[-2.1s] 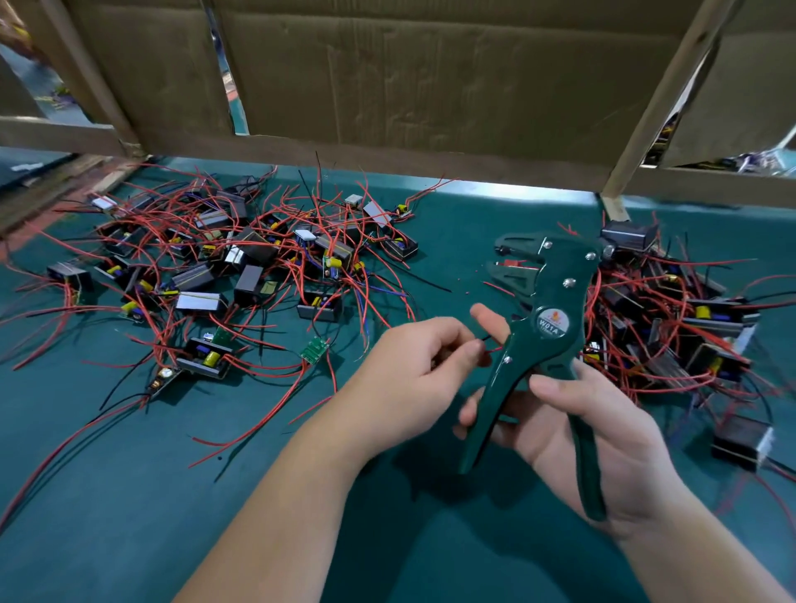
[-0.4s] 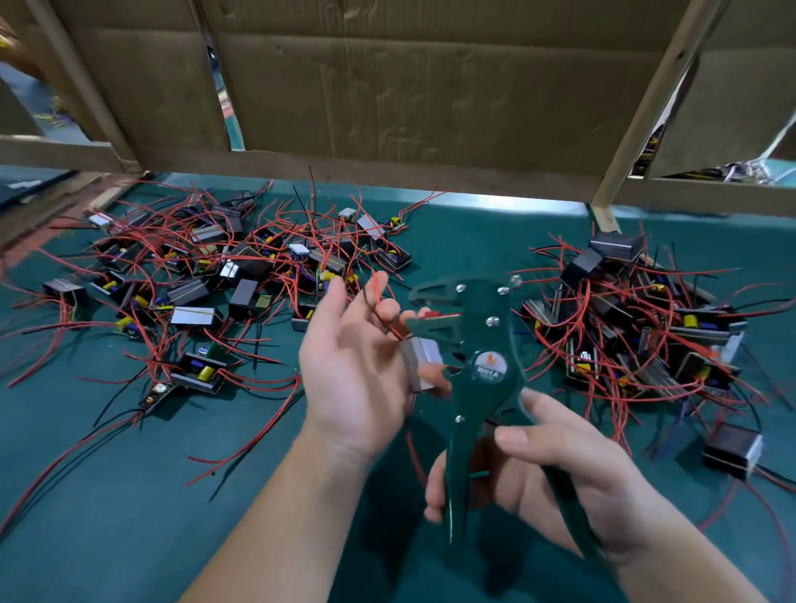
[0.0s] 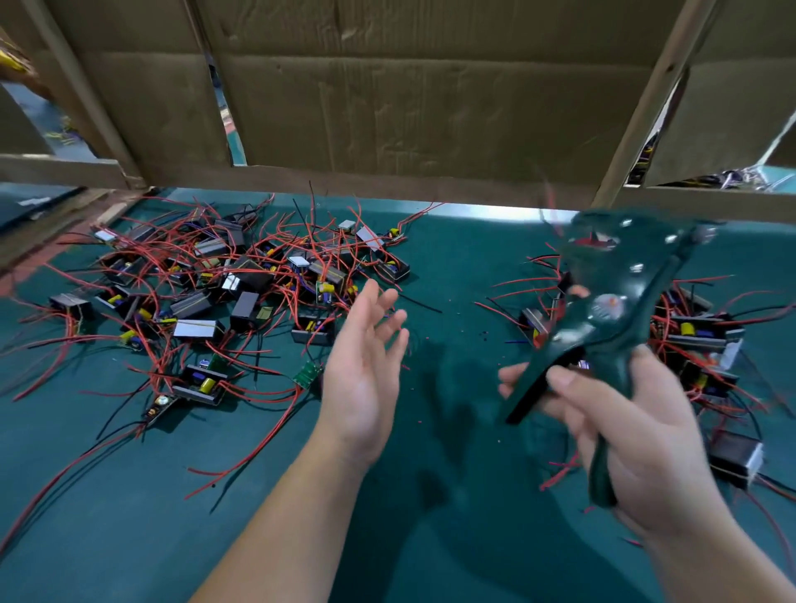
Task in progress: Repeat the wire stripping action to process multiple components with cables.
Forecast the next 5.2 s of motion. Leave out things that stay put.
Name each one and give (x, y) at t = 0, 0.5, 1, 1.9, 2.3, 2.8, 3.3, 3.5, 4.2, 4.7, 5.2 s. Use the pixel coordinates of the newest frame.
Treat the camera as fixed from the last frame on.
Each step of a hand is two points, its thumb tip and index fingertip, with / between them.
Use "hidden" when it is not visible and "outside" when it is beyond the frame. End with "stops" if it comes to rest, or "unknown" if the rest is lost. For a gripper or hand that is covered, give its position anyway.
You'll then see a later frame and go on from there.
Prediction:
green wire stripper: (606, 317) (585, 330) (497, 358) (548, 343) (568, 340) (557, 343) (552, 345) stops
black module with red wires: (312, 332) hidden hidden (333, 327) (253, 291) (276, 300) (314, 283) (306, 281) hidden hidden (360, 335)
small green circuit board with wires: (307, 374) (327, 376) (347, 377) (357, 382) stops
left hand: (369, 295)/(384, 276) (347, 345)/(311, 277) (293, 328)/(301, 280) (327, 311)/(318, 310) (233, 272)/(227, 274) (259, 279)/(230, 289) (293, 280)/(296, 255) (279, 271)/(283, 262) (298, 331)/(277, 314) (301, 333)/(305, 353) (374, 298)/(379, 300)
right hand: (546, 382)/(543, 318) (548, 383)/(544, 346) (476, 419)/(461, 389) (518, 399)/(510, 377) (533, 394)/(520, 355) (528, 398)/(517, 372) (527, 397)/(505, 366) (530, 397)/(506, 362) (536, 397)/(505, 352) (532, 404)/(497, 350) (528, 413)/(475, 347)

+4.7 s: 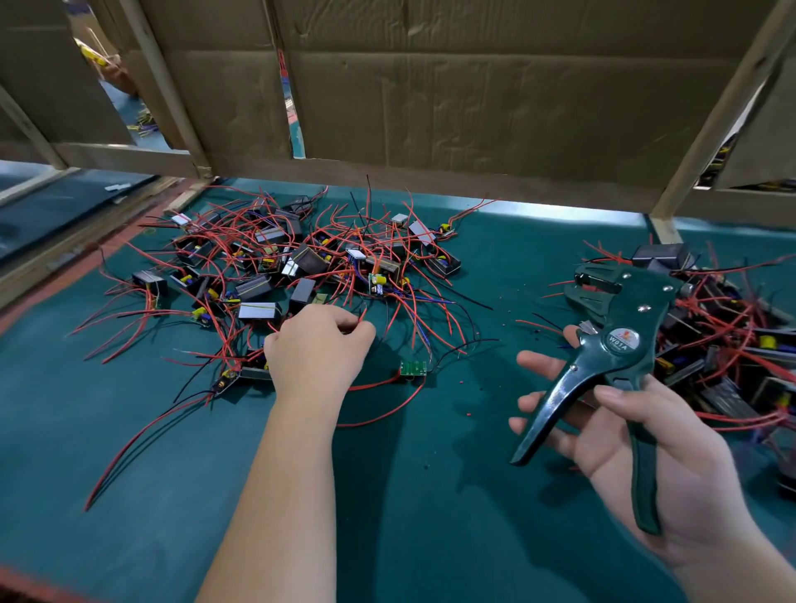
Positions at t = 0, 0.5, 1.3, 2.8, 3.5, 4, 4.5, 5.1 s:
green wire stripper: (618, 349) (621, 348) (581, 363) (564, 389) (556, 392) (550, 394) (546, 396) (585, 372)
black module with red wires: hidden (429, 323) (504, 355) (441, 344) (442, 351) (440, 349) (440, 351) (450, 350)
left hand: (358, 320)/(360, 340) (439, 289)/(443, 292) (489, 323)/(494, 324) (476, 346)/(479, 344) (465, 349)/(468, 349) (464, 350)/(467, 348) (462, 353)/(465, 351) (486, 361)/(483, 330)
right hand: (600, 403)/(559, 348) (598, 410)/(537, 344) (547, 427)/(506, 352) (549, 441)/(501, 419) (533, 425)/(505, 433) (541, 454)/(507, 437) (531, 456)/(505, 441) (569, 384)/(551, 427)

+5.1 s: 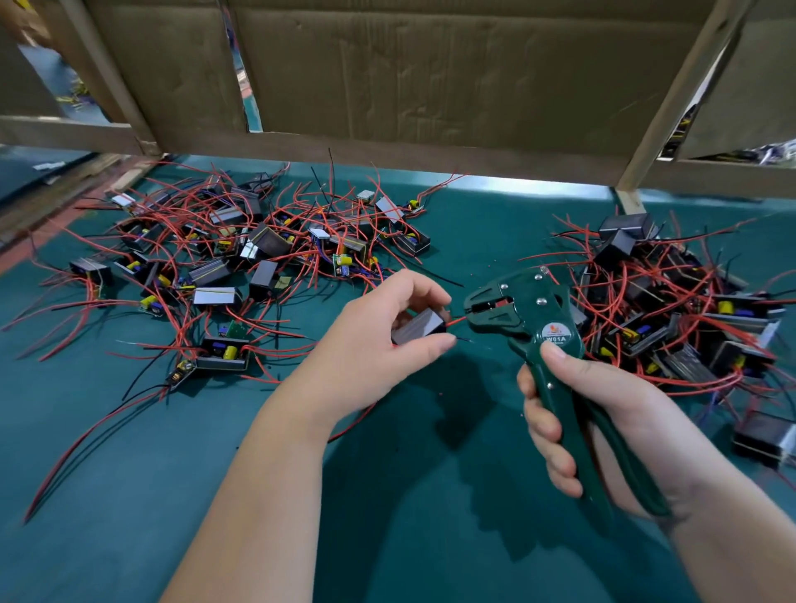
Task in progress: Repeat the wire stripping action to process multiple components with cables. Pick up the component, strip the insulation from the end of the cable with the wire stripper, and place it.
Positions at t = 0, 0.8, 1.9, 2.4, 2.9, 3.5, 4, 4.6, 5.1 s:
green wire stripper: (555, 344) (541, 350) hidden hidden hidden (539, 362) (539, 363) (556, 344) (589, 324)
black module with red wires: (419, 328) (411, 311) hidden hidden hidden (407, 311) (407, 314) (421, 317) (424, 333)
left hand: (455, 338)/(452, 306) (439, 303)/(444, 298) unknown
right hand: (539, 357)/(521, 401) (567, 395)/(481, 393) unknown

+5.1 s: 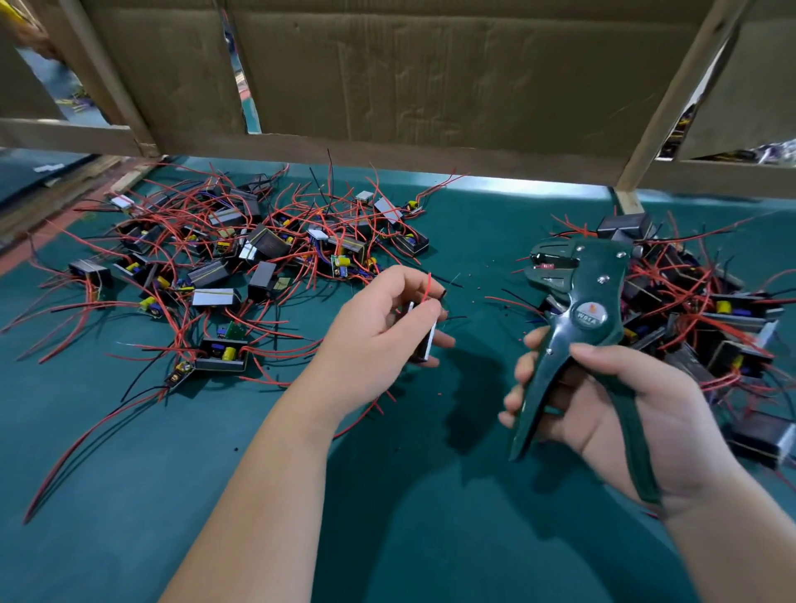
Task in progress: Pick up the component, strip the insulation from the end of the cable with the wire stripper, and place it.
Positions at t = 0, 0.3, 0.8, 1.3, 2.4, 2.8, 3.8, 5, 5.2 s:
green wire stripper: (586, 324) (562, 330) (592, 315) (655, 298) (597, 319) (604, 317) (613, 313) (585, 318) (584, 320)
black module with red wires: (422, 333) (442, 327) (533, 295) hidden hidden hidden hidden hidden hidden
black module with red wires: hidden hidden hidden hidden (333, 236) (402, 232) (430, 302) (441, 342) (448, 352)
left hand: (430, 303)/(442, 300) (447, 286)/(445, 294) (409, 267)/(444, 296) (360, 309)/(349, 310) (335, 241)/(341, 229) (406, 239)/(408, 202) (431, 298)/(373, 324) (479, 318)/(484, 335) (450, 291)/(461, 310)
right hand: (572, 355)/(520, 350) (576, 388)/(483, 349) (544, 389)/(521, 336) (609, 347)/(591, 318) (572, 376)/(537, 345) (585, 376)/(535, 323) (595, 363)/(530, 304) (558, 371)/(509, 323) (544, 392)/(509, 333)

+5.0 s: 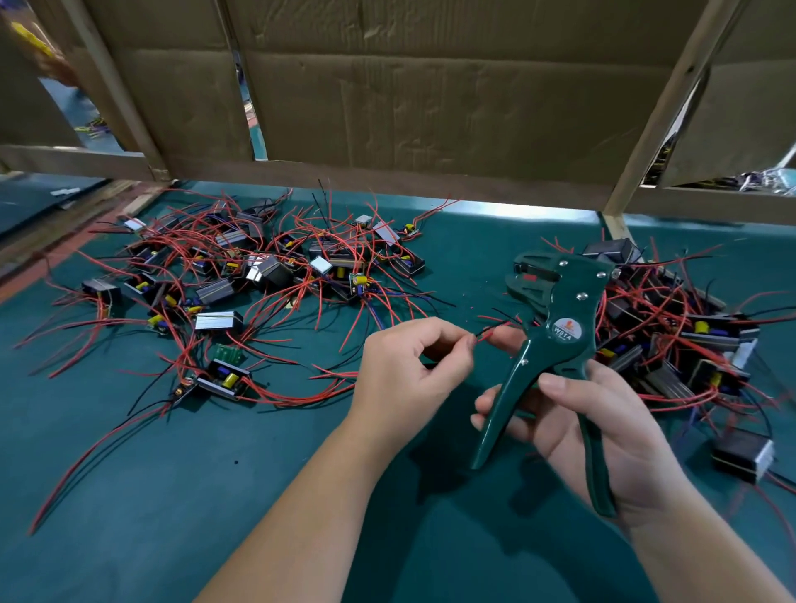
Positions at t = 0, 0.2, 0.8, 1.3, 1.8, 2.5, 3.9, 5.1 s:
green wire stripper: (562, 338) (561, 340) (545, 357) (531, 373) (532, 372) (532, 373) (540, 359) (522, 347)
black module with red wires: (432, 361) (439, 370) (392, 329) (394, 328) (391, 330) (390, 331) hidden hidden
left hand: (467, 338)/(472, 353) (441, 312)/(450, 330) (441, 302)/(447, 312) (444, 303)/(446, 321) (446, 305)/(446, 316) (442, 305)/(447, 318) (439, 335)/(421, 362) (406, 297)/(418, 324)
right hand: (538, 388)/(494, 342) (525, 407)/(494, 352) unknown

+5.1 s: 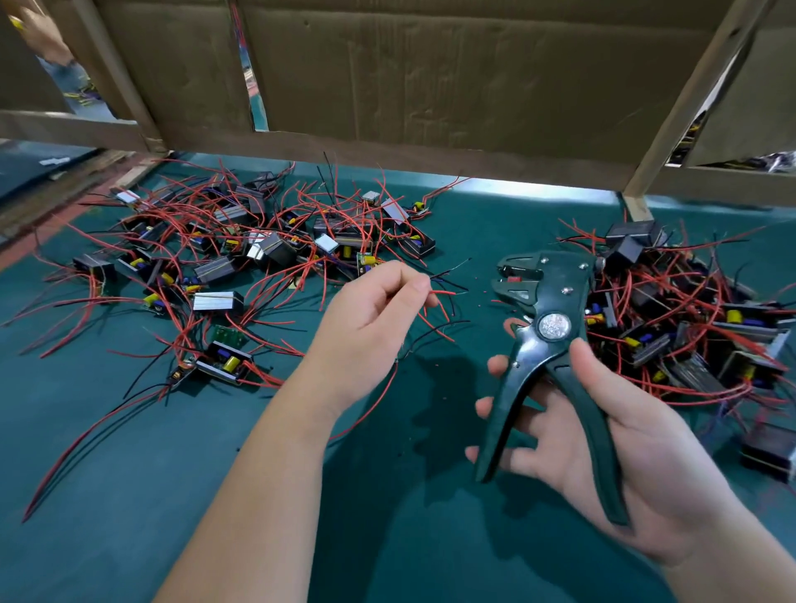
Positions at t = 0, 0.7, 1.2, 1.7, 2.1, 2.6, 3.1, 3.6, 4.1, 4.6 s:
green wire stripper: (551, 334) (548, 350) (546, 363) (549, 362) (564, 340) (564, 336) (622, 309) (572, 332) (535, 348) (534, 345)
black module with red wires: hidden (393, 299) hidden hidden hidden hidden hidden (452, 345) (448, 416) (443, 418)
left hand: (423, 278)/(435, 307) (442, 282)/(442, 301) (448, 284)/(445, 302) (452, 286)/(447, 303) (436, 294)/(439, 332) (486, 324)/(482, 363) (465, 319)/(458, 357) (493, 313)/(506, 322) (487, 300)/(472, 321) (435, 298)/(436, 317)

